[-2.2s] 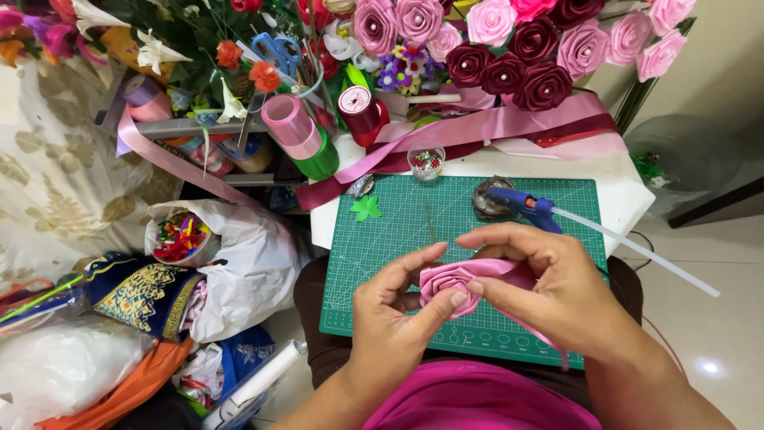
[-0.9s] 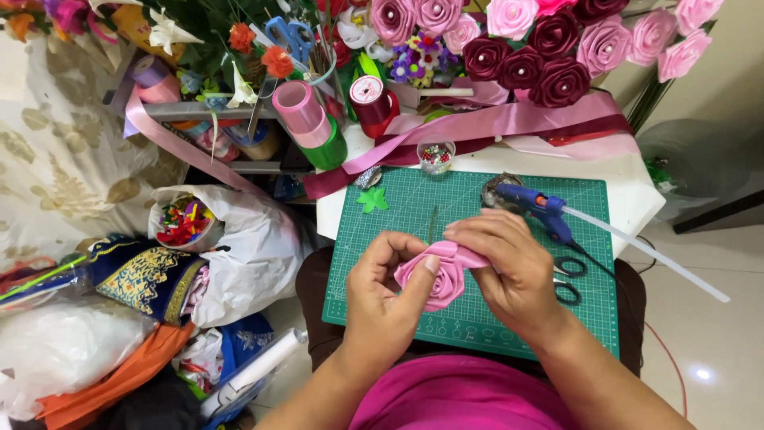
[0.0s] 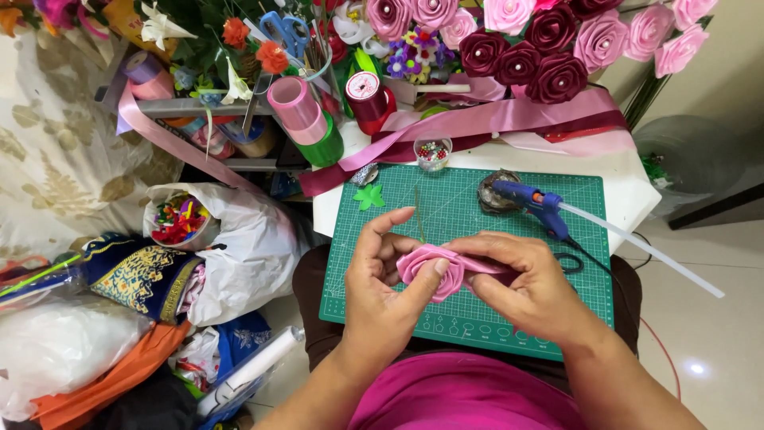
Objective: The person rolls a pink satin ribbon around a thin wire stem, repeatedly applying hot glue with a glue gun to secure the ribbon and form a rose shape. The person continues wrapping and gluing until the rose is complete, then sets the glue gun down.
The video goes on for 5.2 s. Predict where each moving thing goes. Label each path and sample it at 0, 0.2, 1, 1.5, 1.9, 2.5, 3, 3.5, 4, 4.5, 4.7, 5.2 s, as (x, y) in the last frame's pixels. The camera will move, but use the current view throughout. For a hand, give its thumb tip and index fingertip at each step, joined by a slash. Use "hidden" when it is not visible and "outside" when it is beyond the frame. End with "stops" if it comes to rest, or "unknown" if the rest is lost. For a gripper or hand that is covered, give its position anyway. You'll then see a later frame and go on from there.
pink satin ribbon rose on wire stem: (432, 272) (433, 273) (439, 273) (441, 271) (450, 277) (455, 281) (451, 282) (365, 240) (387, 228) (404, 246) stops
blue hot glue gun: (534, 201) (534, 201) (534, 201) (534, 201) (534, 201) (534, 201) (534, 201) (535, 199) (617, 214) (528, 288) (522, 284) (519, 283)
left hand: (443, 263)/(413, 215) (445, 263)/(428, 217) (449, 263)/(445, 239) (455, 265)/(445, 228) (463, 273)/(448, 222) (456, 265)/(456, 265) (458, 266)/(455, 269) (366, 213)/(370, 224) (385, 208)/(391, 211) (400, 226)/(412, 228) stops
right hand: (470, 276)/(442, 253) (471, 277)/(444, 257) (475, 267)/(466, 247) (475, 280)/(467, 246) (471, 278)/(477, 240) (474, 276)/(474, 236) (479, 274)/(478, 232) (537, 234)/(565, 213) (604, 228)/(601, 217) (517, 312)/(518, 305) (513, 313)/(523, 276) (513, 318)/(516, 306)

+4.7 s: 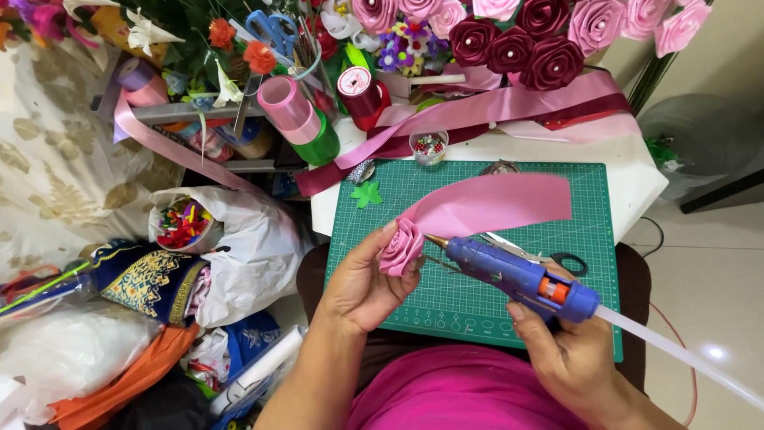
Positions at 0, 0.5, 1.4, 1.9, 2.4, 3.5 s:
pink satin ribbon rose on wire stem: (401, 247) (402, 248) (337, 222) (354, 233) (417, 294) (450, 315)
blue hot glue gun: (523, 281) (521, 280) (553, 190) (535, 188) (544, 186) (544, 186)
left hand: (396, 227)/(409, 228) (396, 227)/(409, 228) (326, 207)/(339, 206) (345, 214)/(357, 217) (408, 274)/(405, 273) (464, 314)/(452, 271)
right hand: (516, 310)/(525, 272) (516, 315)/(519, 303) (550, 207)/(556, 202) (545, 217)/(562, 202) (500, 300)/(494, 201) (471, 308)/(468, 271)

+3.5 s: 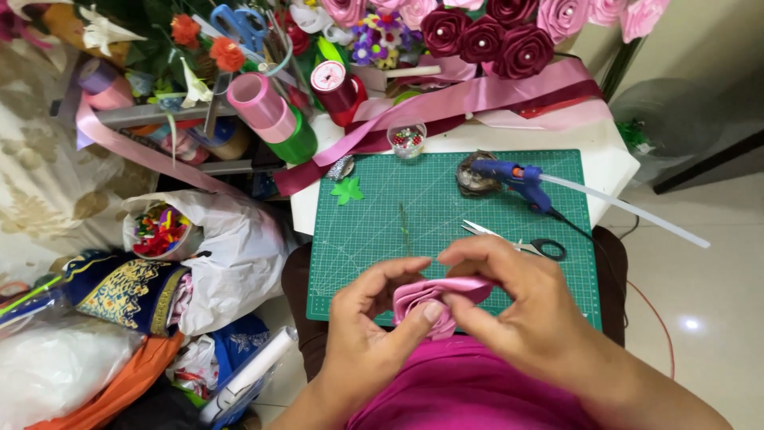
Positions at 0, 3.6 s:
blue hot glue gun: (516, 178) (496, 174)
left hand: (440, 305)/(427, 263) (536, 234)/(537, 226)
right hand: (447, 298)/(442, 262) (585, 196)/(589, 194)

